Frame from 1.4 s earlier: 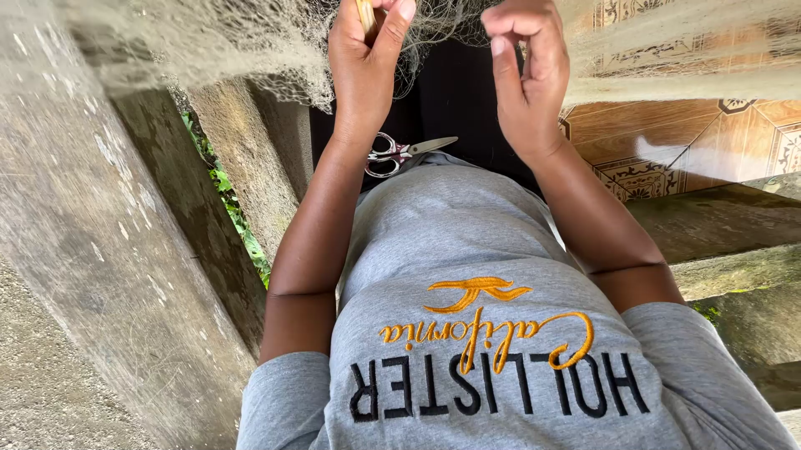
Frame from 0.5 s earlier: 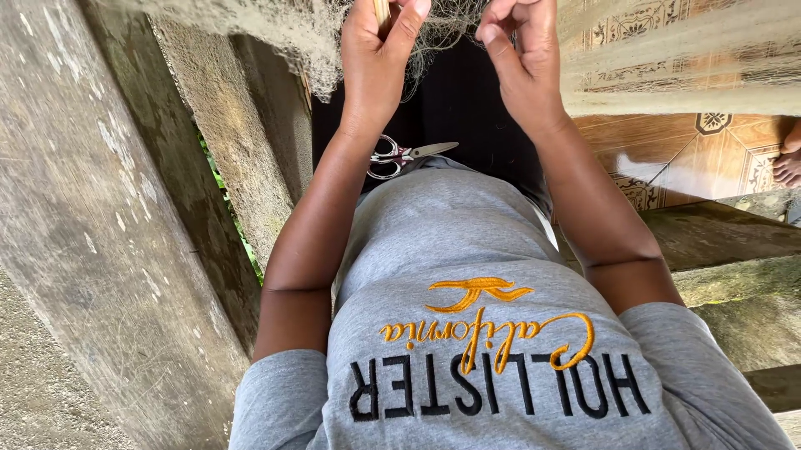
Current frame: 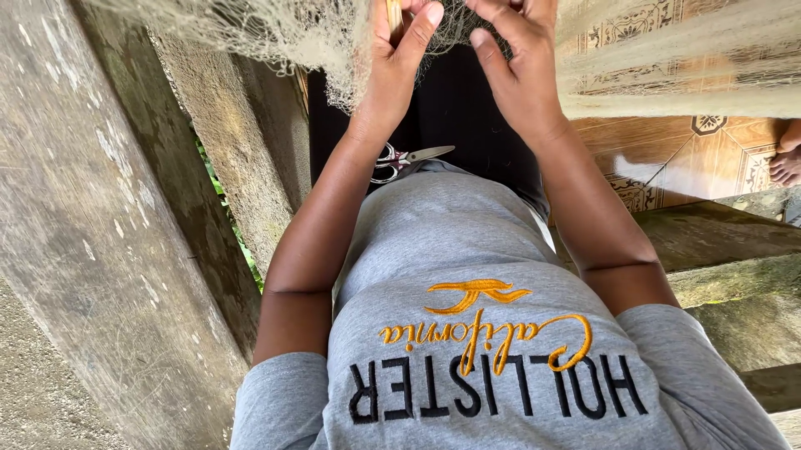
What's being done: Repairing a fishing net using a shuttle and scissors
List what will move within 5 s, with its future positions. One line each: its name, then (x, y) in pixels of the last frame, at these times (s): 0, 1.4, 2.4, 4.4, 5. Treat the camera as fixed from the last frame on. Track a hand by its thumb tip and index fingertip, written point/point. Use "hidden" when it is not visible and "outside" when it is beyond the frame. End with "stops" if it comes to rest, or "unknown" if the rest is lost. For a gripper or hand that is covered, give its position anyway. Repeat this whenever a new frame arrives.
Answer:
orange wooden netting shuttle: (394, 18) (376, 24) (388, 17) (349, 11) (353, 12)
left hand: (433, 12)/(426, 15) (409, 12)/(397, 32) (421, 8)/(410, 33) (369, 9)/(372, 24) (374, 8)/(382, 38)
right hand: (479, 29)/(465, 2) (488, 39)/(491, 39) (488, 23)/outside (488, 10)/outside (502, 43)/(491, 37)

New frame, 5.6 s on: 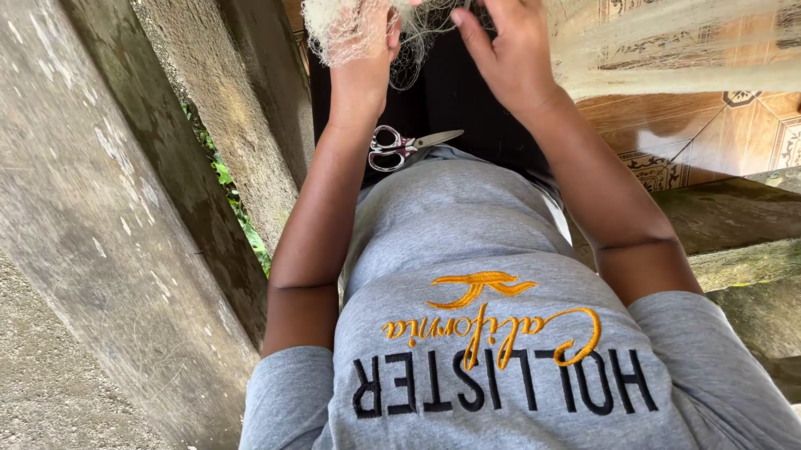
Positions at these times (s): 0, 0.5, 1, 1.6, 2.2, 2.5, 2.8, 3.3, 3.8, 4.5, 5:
orange wooden netting shuttle: hidden hidden hidden (396, 5) (404, 136) (479, 117) (472, 98) (493, 80) (526, 74) (504, 79) outside
white fishing net: (413, 22) (419, 19) (418, 16) (441, 11) (431, 29) (431, 34) (437, 30) (432, 23) (420, 16) (384, 19) (385, 26)
left hand: outside/(382, 25) (413, 19)/(410, 8) (407, 3)/(418, 24) (422, 17)/(433, 18) (399, 161)/(376, 161) (459, 128)/(455, 115) (457, 114)/(444, 107) (470, 102)/(468, 88) (512, 87)/(520, 56) (488, 71)/(521, 52) (562, 6)/outside
right hand: (459, 7)/outside outside outside (483, 32)/(478, 24) (525, 43)/(521, 41) (523, 55)/(519, 58) (525, 59)/(519, 62) (512, 69)/(511, 77) (504, 85)/(498, 81) (501, 63)/(503, 64) (496, 58)/(491, 45)

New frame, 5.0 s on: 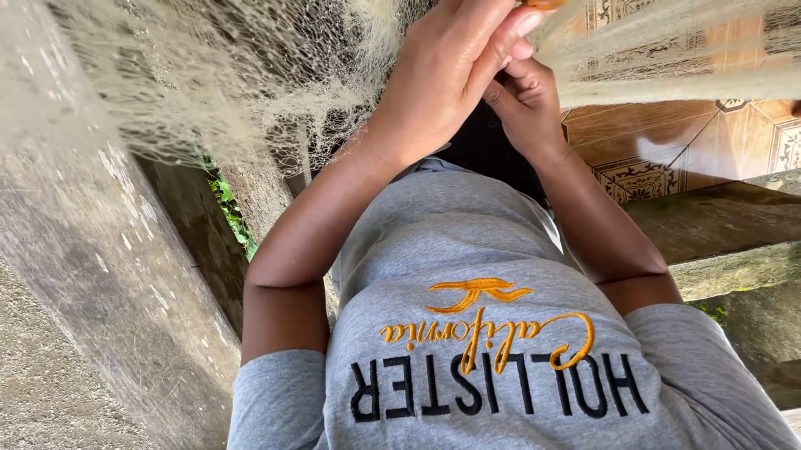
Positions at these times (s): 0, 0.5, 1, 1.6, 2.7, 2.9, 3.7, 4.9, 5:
orange wooden netting shuttle: (541, 4) (560, 2) outside (543, 2) (459, 122) (458, 126) (470, 102) (521, 47) (532, 34)
white fishing net: (369, 48) (375, 47) (376, 43) (377, 46) (413, 53) (414, 52) (409, 49) (377, 32) (377, 31)
left hand: (521, 27)/(530, 7) (539, 17)/outside (530, 15)/(542, 1) (535, 18)/(539, 8) (455, 137)/(445, 139) (452, 141)/(442, 142) (464, 118)/(451, 122) (514, 49)/(500, 48) (517, 38)/(511, 32)
right hand: (474, 74)/(470, 62) (470, 83)/(470, 79) (476, 78)/(478, 72) (485, 78)/(489, 74) (503, 80)/(506, 59) (500, 83)/(505, 63) (489, 89)/(489, 71) (486, 80)/(492, 70) (485, 80)/(491, 75)

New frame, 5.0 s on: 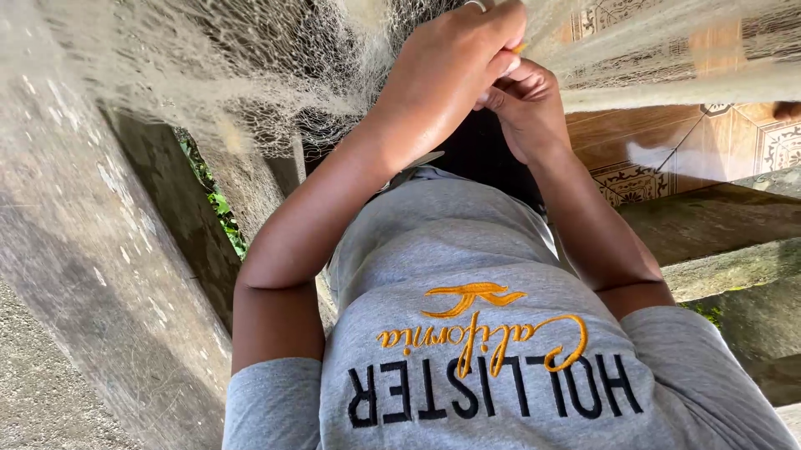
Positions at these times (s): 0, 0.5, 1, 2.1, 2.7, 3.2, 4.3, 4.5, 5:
orange wooden netting shuttle: (517, 49) hidden hidden (532, 44) (548, 57) hidden (411, 149) (422, 136) (422, 126)
white fishing net: (369, 48) (370, 52) (372, 52) (364, 48) (392, 37) (380, 50) (422, 33) (432, 42) (435, 40)
left hand: (503, 53)/(496, 47) (501, 90)/(498, 58) (477, 82)/(477, 41) (437, 98)/(455, 49) (469, 58)/(500, 5) unknown
right hand: (473, 92)/(480, 88) (481, 87)/(485, 74) (478, 85)/(481, 73) (468, 66)/(470, 54) (473, 65)/(474, 53) (477, 59)/(477, 45) (492, 51)/(497, 52) (488, 54)/(495, 54) (502, 56)/(507, 54)

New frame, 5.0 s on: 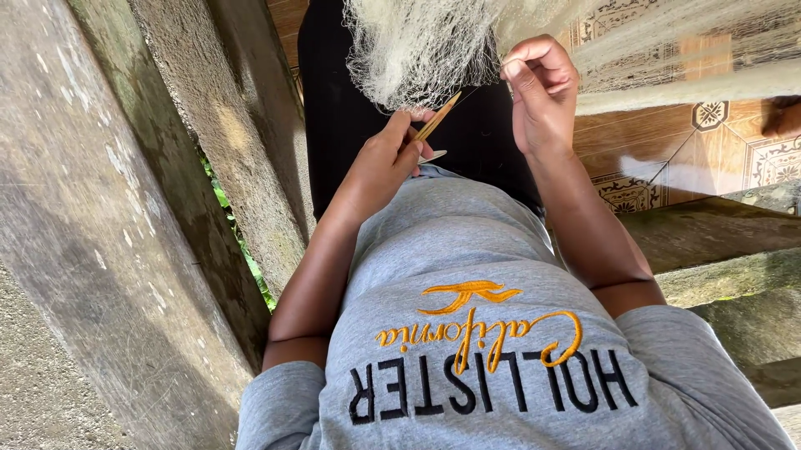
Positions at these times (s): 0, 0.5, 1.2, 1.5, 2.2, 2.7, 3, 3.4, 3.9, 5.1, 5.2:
orange wooden netting shuttle: (428, 127) (435, 124) (429, 127) (438, 134) (429, 135) (408, 126) (386, 141) (422, 190) (482, 184) (404, 34) (398, 45)
white fishing net: (444, 44) (444, 44) (446, 45) (446, 50) (443, 52) (442, 50) (443, 54) (437, 58) (448, 46) outside outside
left hand: (418, 145)/(433, 123) (426, 135)/(419, 143) (429, 139)/(427, 128) (435, 149)/(432, 142) (426, 144)/(416, 150) (414, 134)/(403, 130) (393, 140)/(400, 127) (421, 202)/(425, 198) (461, 195)/(496, 174) (372, 36)/(369, 28) (376, 48)/(366, 44)
right hand: (508, 62)/(513, 61) (507, 66)/(513, 64) (507, 65)/(514, 64) (501, 68)/(509, 66) (500, 70)/(507, 69) (500, 81)/(503, 79) (500, 83)/(503, 81) (512, 98)/(517, 101) (520, 98)/(519, 103) (472, 54)/(473, 49) (460, 74)/(461, 69)

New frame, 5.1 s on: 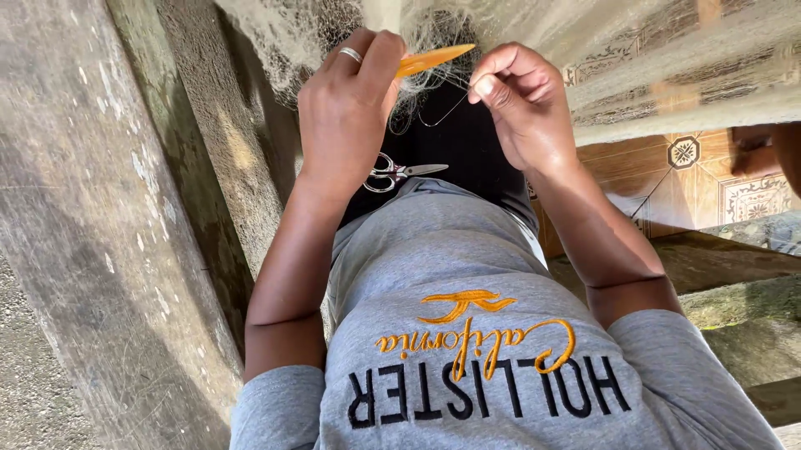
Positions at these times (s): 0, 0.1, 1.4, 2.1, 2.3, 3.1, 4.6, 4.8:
orange wooden netting shuttle: (419, 63) (413, 72) (448, 153) (447, 150) (447, 148) (458, 136) (545, 133) (571, 152)
white fishing net: (432, 25) (415, 29) (426, 90) (432, 82) (432, 82) (434, 76) (472, 45) (453, 53)
left hand: (390, 64)/(390, 55) (392, 74)/(385, 70) (433, 165)/(437, 154) (432, 164)/(432, 154) (433, 162)/(426, 160) (442, 150)/(424, 152) (528, 135)/(540, 128) (551, 151)/(566, 148)
right hand: (477, 82)/(477, 78) (465, 100)/(465, 96) (481, 140)/(479, 139) (479, 140)/(480, 134) (476, 138)/(477, 131) (469, 136)/(473, 132) (502, 124)/(506, 136) (503, 133)/(502, 142)

